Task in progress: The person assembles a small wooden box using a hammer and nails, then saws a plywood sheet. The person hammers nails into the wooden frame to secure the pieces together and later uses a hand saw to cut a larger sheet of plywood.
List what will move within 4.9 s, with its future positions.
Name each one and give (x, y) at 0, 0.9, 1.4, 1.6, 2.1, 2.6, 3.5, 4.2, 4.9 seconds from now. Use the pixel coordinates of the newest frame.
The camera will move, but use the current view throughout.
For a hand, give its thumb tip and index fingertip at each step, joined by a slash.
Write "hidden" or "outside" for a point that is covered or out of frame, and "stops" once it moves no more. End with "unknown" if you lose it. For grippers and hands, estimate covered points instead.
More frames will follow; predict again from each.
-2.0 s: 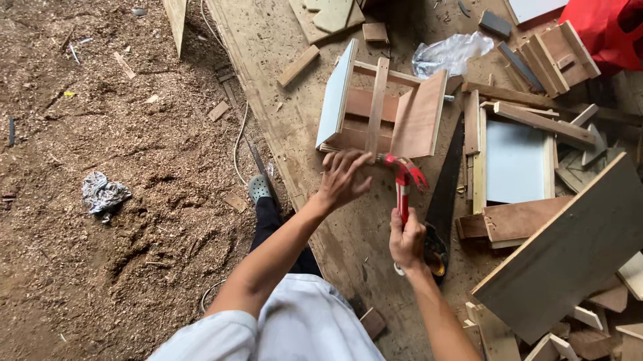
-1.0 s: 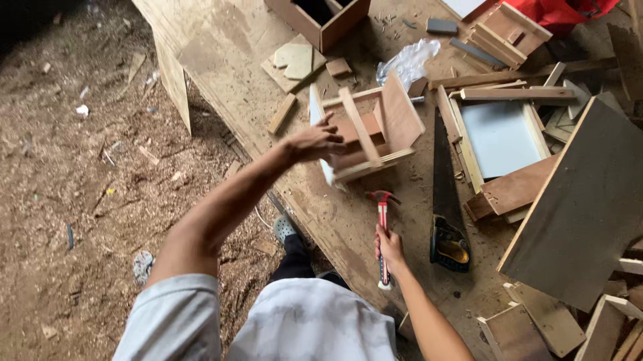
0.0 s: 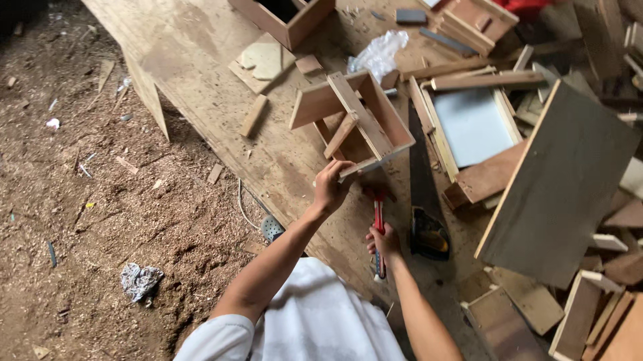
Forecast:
small wooden box frame with pale blue side panels: (352, 122) (362, 126) (360, 136) (362, 124) (487, 113) (534, 89) stops
red claw hammer: (379, 223) (369, 247) stops
large plywood sheet: (558, 186) (558, 186) (558, 186) (558, 186) (558, 186) (558, 186) (632, 220) (351, 167) (338, 166)
left hand: (358, 174)/(352, 166) (350, 179)/(349, 168) (349, 203)/(346, 178) (343, 207)/(337, 181) (370, 223)/(374, 206) (459, 253)/(457, 250) (518, 233)/(509, 236) (305, 212)/(307, 220) (293, 214)/(290, 220)
right hand: (372, 229)/(372, 229) (380, 179)/(387, 178) (369, 176)/(367, 184) (402, 175)/(384, 173) (497, 159)/(477, 144) (507, 289)/(498, 286) (526, 281)/(527, 275) (357, 235)/(355, 234) (387, 232)/(407, 224)

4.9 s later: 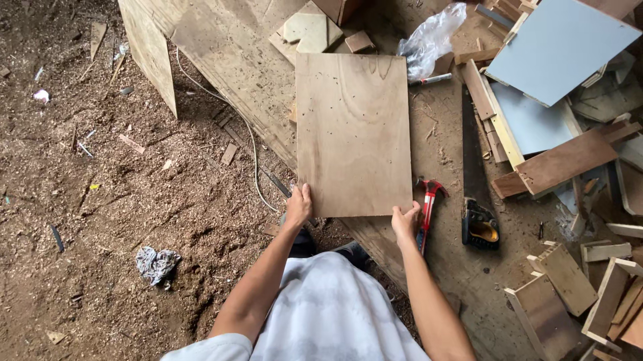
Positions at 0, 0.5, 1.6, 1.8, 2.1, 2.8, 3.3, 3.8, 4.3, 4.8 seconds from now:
red claw hammer: (427, 214) (427, 214) (427, 214) (427, 214) (427, 214) (444, 200) (425, 175) stops
large plywood sheet: (354, 135) (358, 140) (368, 138) (366, 139) (377, 136) (387, 140) (377, 140) (377, 140) (373, 142) (368, 146)
hand saw: (476, 175) (476, 175) (476, 175) (476, 175) (476, 175) (476, 175) (477, 181) (462, 182) (439, 189) (388, 176)
left hand: (305, 183)/(302, 190) (298, 181)/(299, 191) (315, 177)/(289, 162) (311, 175)/(290, 169) (328, 186)/(303, 171) (340, 195)/(316, 170) (372, 195)/(369, 170) (336, 173)/(308, 158) (338, 175)/(303, 153) (326, 166)/(328, 172)
right hand: (397, 205)/(417, 198) (393, 212)/(402, 216) (384, 205)/(398, 204) (390, 203)/(397, 203) (395, 208)/(412, 199) (433, 203)/(437, 197) (459, 241)/(481, 223) (444, 221)/(454, 226) (433, 231)/(444, 242) (399, 230)/(410, 242)

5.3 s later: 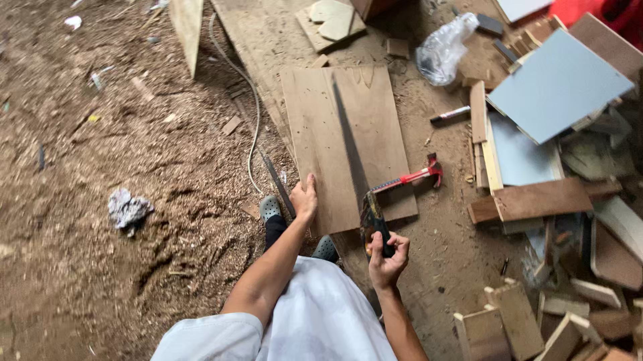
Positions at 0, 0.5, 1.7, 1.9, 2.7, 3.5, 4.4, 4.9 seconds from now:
large plywood sheet: (348, 148) (364, 165) (360, 169) (355, 169) (345, 157) (351, 150) (356, 163) (374, 87)
hand saw: (359, 175) (361, 203) (349, 199) (362, 193) (387, 188) (411, 180) (359, 144) (364, 123)
left hand: (312, 175)/(310, 185) (325, 200)/(315, 208) (320, 198)/(316, 204) (310, 180)/(310, 191) (307, 193)/(306, 207) (296, 199)/(300, 199) (285, 184)/(267, 178) (394, 204)/(424, 162)
right hand: (377, 235)/(388, 242) (382, 242)/(389, 228) (376, 241)/(379, 248) (389, 240)/(389, 245) (401, 243)/(400, 255) (412, 235)/(409, 244) (369, 191)/(381, 186) (396, 42)/(413, 20)

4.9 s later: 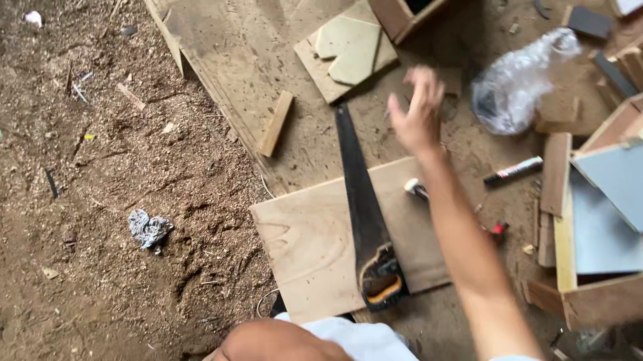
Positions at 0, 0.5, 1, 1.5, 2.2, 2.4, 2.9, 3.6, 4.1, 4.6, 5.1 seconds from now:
red claw hammer: (422, 193) (422, 193) (382, 159) (303, 128) (383, 150) (416, 165) (427, 180) (455, 186) stops
large plywood sheet: (347, 239) (347, 239) (347, 239) (347, 239) (347, 239) (347, 239) (347, 239) (315, 238) (311, 237) (316, 252) (329, 243)
hand saw: (366, 216) (366, 216) (366, 216) (366, 216) (366, 216) (366, 216) (366, 216) (347, 220) (316, 278) outside outside
brown and grey compartment box: (410, 15) (425, 42) (440, 70) (407, 106) (421, 184) (428, 188) (423, 183) stops
left hand: outside/(412, 325) (406, 204)/(411, 179) (347, 168)/(342, 159) (305, 167)/(311, 180) (374, 207)/(365, 199) (400, 213)/(388, 199) (415, 229)/(395, 206) (287, 236)/(281, 240) (287, 242)/(282, 247) (283, 236)/(281, 242) (285, 236)/(272, 235)

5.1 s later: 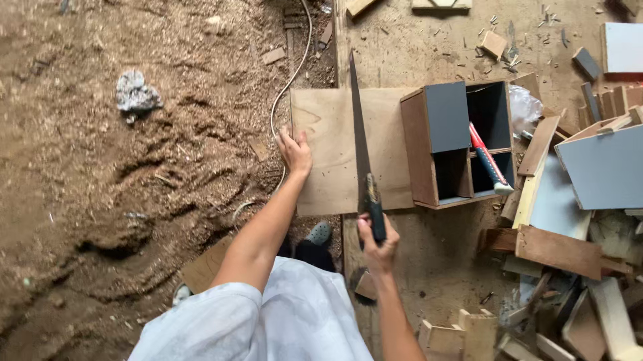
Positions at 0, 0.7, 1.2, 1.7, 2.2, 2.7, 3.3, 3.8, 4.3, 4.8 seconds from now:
hand saw: (364, 160) (382, 133) (379, 112) (381, 110) (383, 109) (383, 131) (384, 138) (386, 102) (385, 85) (383, 82)
left hand: (303, 131)/(289, 125) (333, 124)/(321, 96) (338, 128)/(328, 97) (339, 128)/(330, 96) (338, 127)/(330, 94) stops
right hand: (363, 222)/(362, 220) (361, 210)/(365, 218) (361, 197)/(364, 209) (353, 193)/(357, 207) (356, 184)/(359, 197) (358, 218)/(363, 232) (365, 228)/(368, 241) (360, 195)/(365, 209) (358, 175)/(363, 189) (356, 169)/(361, 181)

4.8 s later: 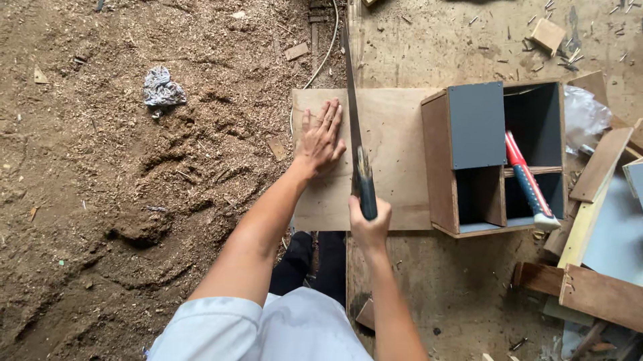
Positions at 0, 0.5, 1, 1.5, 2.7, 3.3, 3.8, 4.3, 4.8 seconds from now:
hand saw: (356, 130) (356, 164) (358, 179) (355, 129) (355, 140) (355, 124) (353, 182) (354, 190) (353, 144)
right hand: (353, 202)/(357, 217) (352, 240)/(354, 255) (352, 252)/(353, 266) (350, 205)/(353, 221) (349, 214)/(353, 230) (350, 194)/(351, 210) (350, 260)/(351, 277) (347, 268)/(350, 285) (347, 214)/(351, 230)

